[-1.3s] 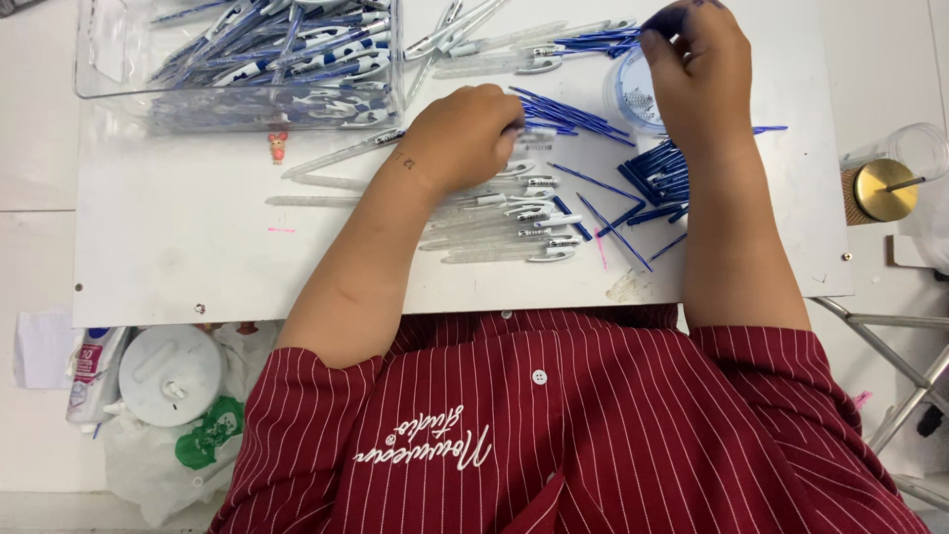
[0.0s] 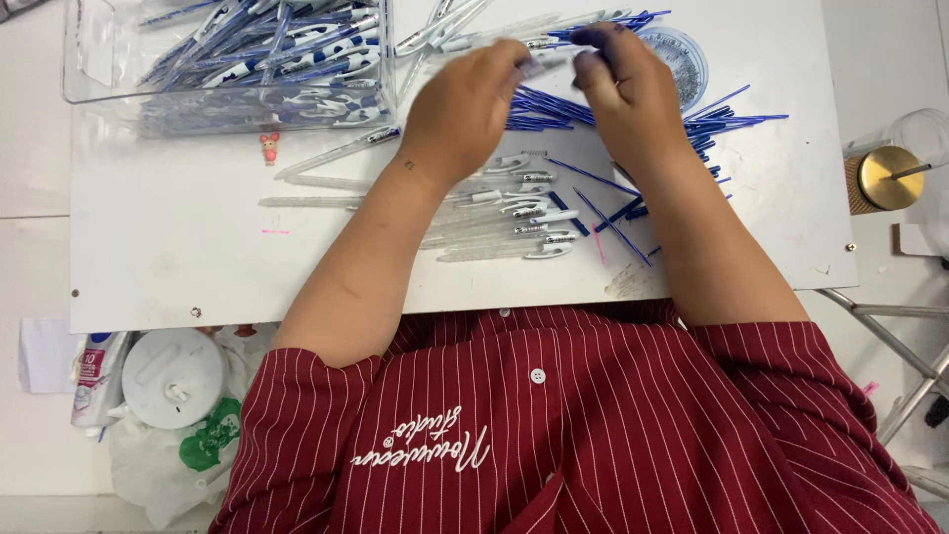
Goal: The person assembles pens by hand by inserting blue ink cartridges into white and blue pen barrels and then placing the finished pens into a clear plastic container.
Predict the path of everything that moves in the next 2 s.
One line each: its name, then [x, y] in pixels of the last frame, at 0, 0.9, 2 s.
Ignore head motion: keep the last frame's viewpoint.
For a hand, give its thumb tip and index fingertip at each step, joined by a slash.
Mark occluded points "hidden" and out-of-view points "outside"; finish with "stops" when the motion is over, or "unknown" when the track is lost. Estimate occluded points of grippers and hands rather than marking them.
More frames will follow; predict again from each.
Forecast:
left hand: [516, 72]/[522, 69] [508, 73]/[516, 54] [510, 73]/[512, 50]
right hand: [575, 67]/[568, 42] [591, 56]/[587, 52] [628, 172]/[649, 162]

